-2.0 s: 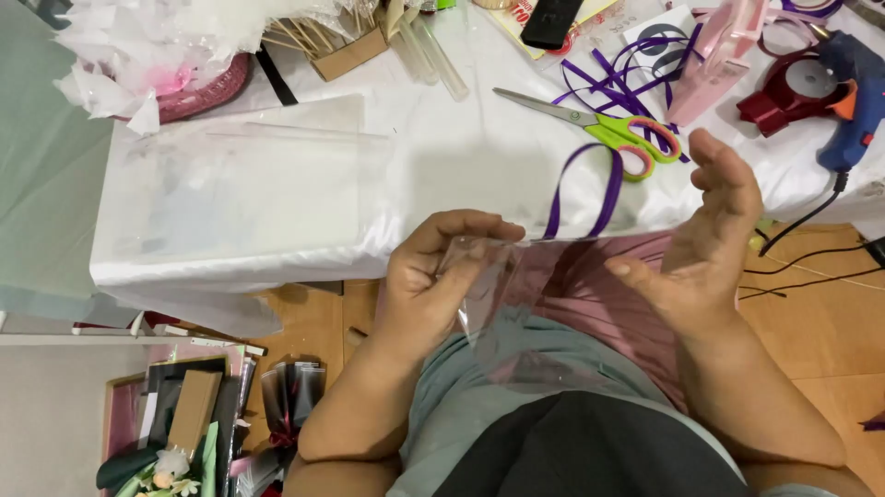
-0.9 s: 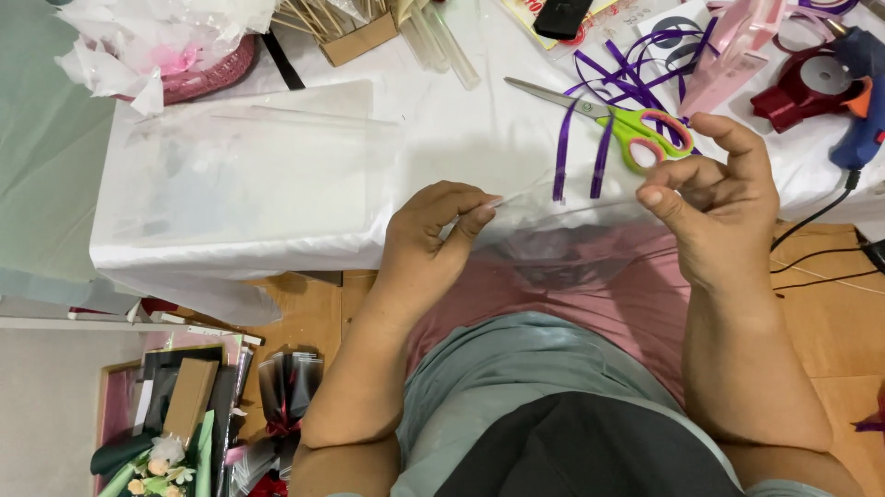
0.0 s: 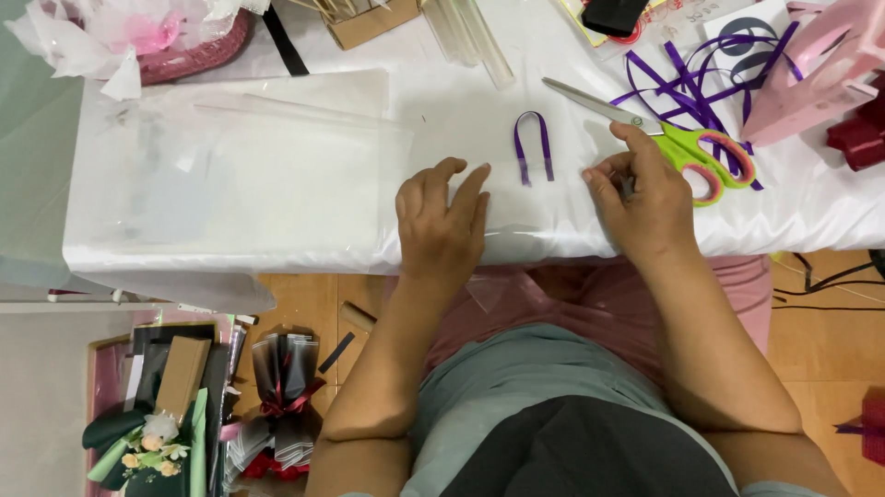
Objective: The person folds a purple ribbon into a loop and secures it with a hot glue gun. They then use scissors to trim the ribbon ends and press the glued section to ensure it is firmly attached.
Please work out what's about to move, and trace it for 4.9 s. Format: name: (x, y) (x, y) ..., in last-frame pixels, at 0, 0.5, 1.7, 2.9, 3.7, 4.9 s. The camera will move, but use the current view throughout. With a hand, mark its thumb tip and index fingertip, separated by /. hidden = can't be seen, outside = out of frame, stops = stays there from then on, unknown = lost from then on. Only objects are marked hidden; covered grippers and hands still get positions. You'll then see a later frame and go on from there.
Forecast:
purple ribbon strip: hidden hidden hidden (689, 25) (599, 179) (527, 182)
left hand: (481, 188)/(484, 165) (517, 202)/(516, 185) (515, 202)/(517, 189) (514, 203)/(515, 182) (501, 195)/(505, 176) (503, 224)/(509, 221)
right hand: (589, 176)/(613, 127) (597, 180)/(583, 179) (765, 190)/(757, 182) (712, 29)/(706, 15) (634, 130)/(644, 117) (542, 177)/(544, 171)

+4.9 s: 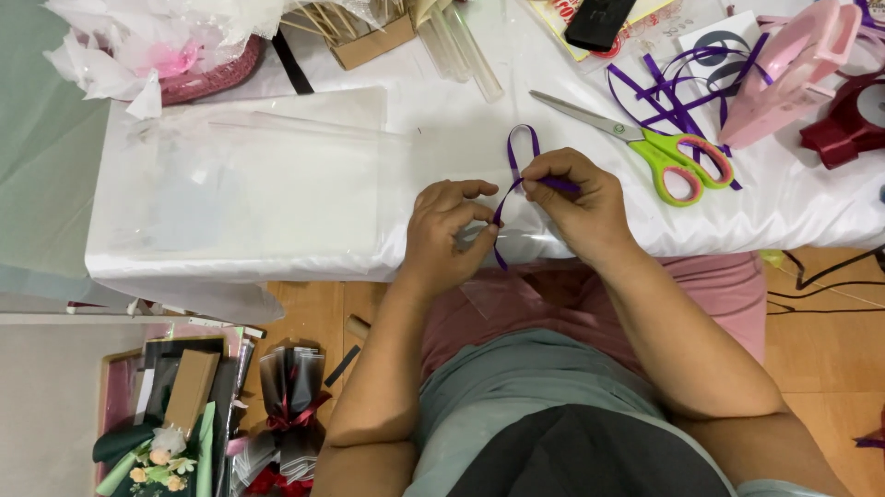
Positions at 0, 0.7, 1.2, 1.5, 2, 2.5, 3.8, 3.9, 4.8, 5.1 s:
purple ribbon strip: (514, 185) (526, 194) (539, 187) (541, 180) (537, 162) (536, 147) stops
left hand: (493, 225)/(498, 222) (492, 208)/(492, 206) (491, 210)/(493, 206) (489, 210)/(493, 206) (491, 201)/(495, 199) (521, 197)/(516, 187) (528, 187)/(520, 184) (524, 180)/(519, 182) (518, 181)/(518, 179) (516, 183)/(517, 172)
right hand: (528, 180)/(529, 174) (540, 200)/(545, 188) (567, 173)/(573, 164) (577, 166)/(583, 160) (570, 173)/(571, 165) (589, 172)/(561, 170) (552, 188)/(552, 181) stops

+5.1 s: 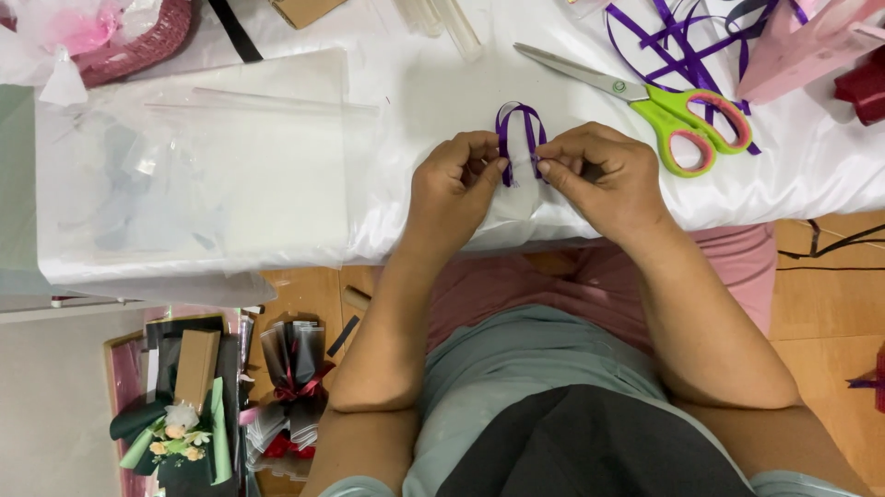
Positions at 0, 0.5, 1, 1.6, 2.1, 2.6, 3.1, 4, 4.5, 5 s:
purple ribbon strip: (523, 108) (536, 103) (538, 99) (534, 105) (531, 104) (478, 90) (427, 131) (418, 131) (417, 131) (408, 132)
left hand: (500, 159)/(500, 147) (497, 163)/(505, 136) (502, 163)/(520, 156) (499, 161)/(518, 147) (503, 163)/(516, 147) (493, 154)/(495, 114) (468, 167)/(461, 123) (467, 166)/(456, 126) stops
right hand: (539, 164)/(540, 151) (546, 151)/(534, 145) (522, 181)/(532, 129) (543, 155)/(536, 142) (545, 152)/(533, 142) (550, 149)/(550, 115) (560, 148)/(561, 117) outside outside outside

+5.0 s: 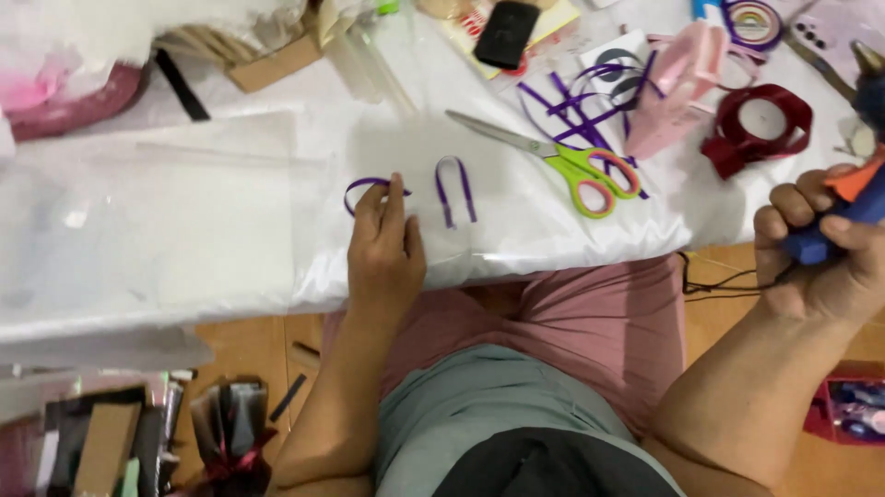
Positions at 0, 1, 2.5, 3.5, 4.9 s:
blue hot glue gun: (864, 173) (538, 212) (557, 205) (556, 207) (825, 135)
left hand: (406, 213)/(395, 178) (381, 219)/(388, 185) (380, 218)/(388, 186) (381, 215)/(388, 186) (397, 227)/(392, 195)
right hand: (830, 227)/(841, 177) (533, 244)/(532, 234) (552, 236)/(555, 221) (557, 238)/(561, 226) (778, 151)/(795, 162)

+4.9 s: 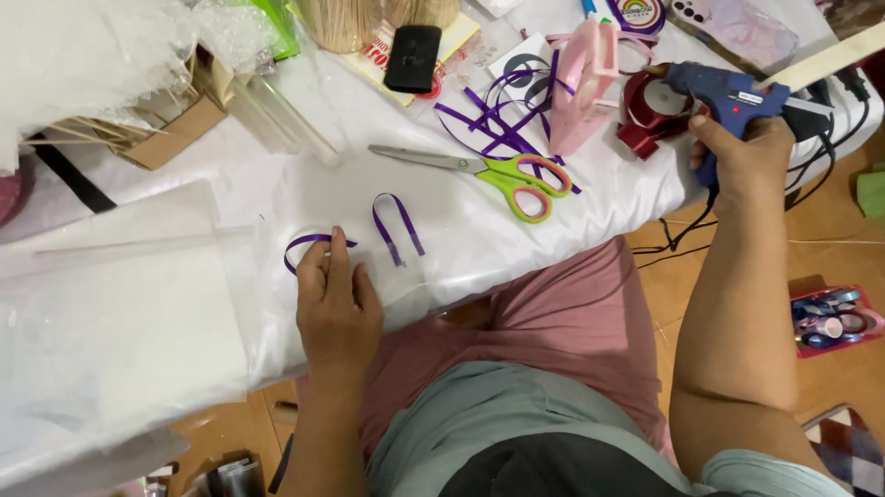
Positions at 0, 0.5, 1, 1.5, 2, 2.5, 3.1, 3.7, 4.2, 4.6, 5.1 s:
purple ribbon strip: (295, 243) (308, 228) (308, 226) (306, 228) (311, 236) (312, 234) (493, 86) (399, 179) (387, 180) (381, 182) (375, 193)
blue hot glue gun: (727, 97) (728, 87) (731, 85) (672, 87) hidden hidden hidden hidden hidden hidden hidden
left hand: (350, 265)/(337, 234) (358, 252)/(345, 222) (361, 250)/(345, 221) (356, 258)/(348, 225) (364, 266)/(359, 237) (364, 269)/(364, 252) (362, 266)/(371, 253) (364, 264)/(368, 253) (363, 265)/(368, 253) (368, 269)/(376, 253) (384, 265)/(379, 252)
right hand: (692, 117)/(708, 125) (703, 104)/(741, 142) (749, 100)/(773, 96) (518, 188)/(518, 181) (359, 229)/(337, 206) (356, 244)/(330, 225) (485, 95)/(488, 80) (406, 217)/(399, 158) (394, 222)/(382, 169) (389, 221)/(377, 176) (386, 222)/(376, 186)

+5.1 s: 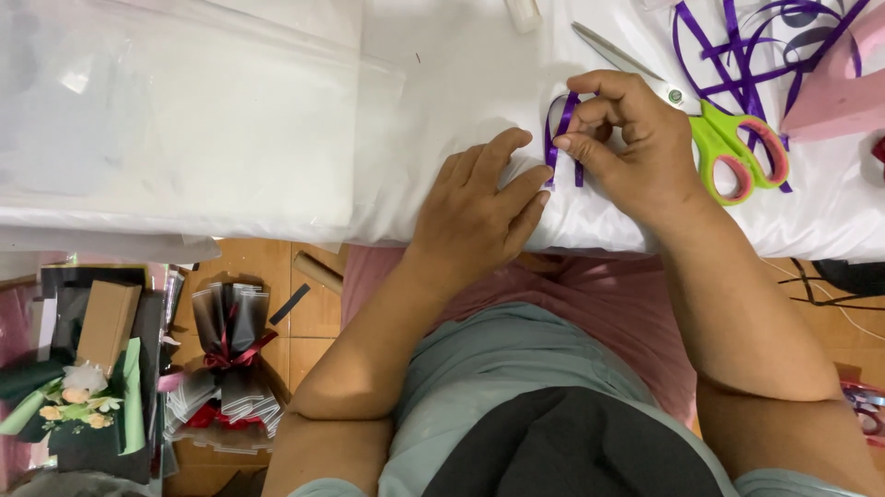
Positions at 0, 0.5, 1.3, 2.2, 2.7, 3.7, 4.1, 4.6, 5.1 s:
purple ribbon strip: (573, 97) (571, 98) (584, 68) (585, 67) (584, 66) (583, 93) (581, 90) (577, 95) (566, 97)
left hand: (541, 188)/(543, 171) (547, 195)/(545, 176) (546, 192)/(535, 189) (544, 192)/(533, 173) (544, 189)/(534, 173) (548, 191)/(529, 178) stops
right hand: (555, 137)/(573, 88) (552, 138)/(568, 93) (642, 83)/(660, 63) (648, 98)/(647, 102) (648, 102)/(646, 74) (610, 174)/(603, 171) (618, 173)/(619, 155) (611, 166)/(613, 145) (612, 178)/(586, 155)

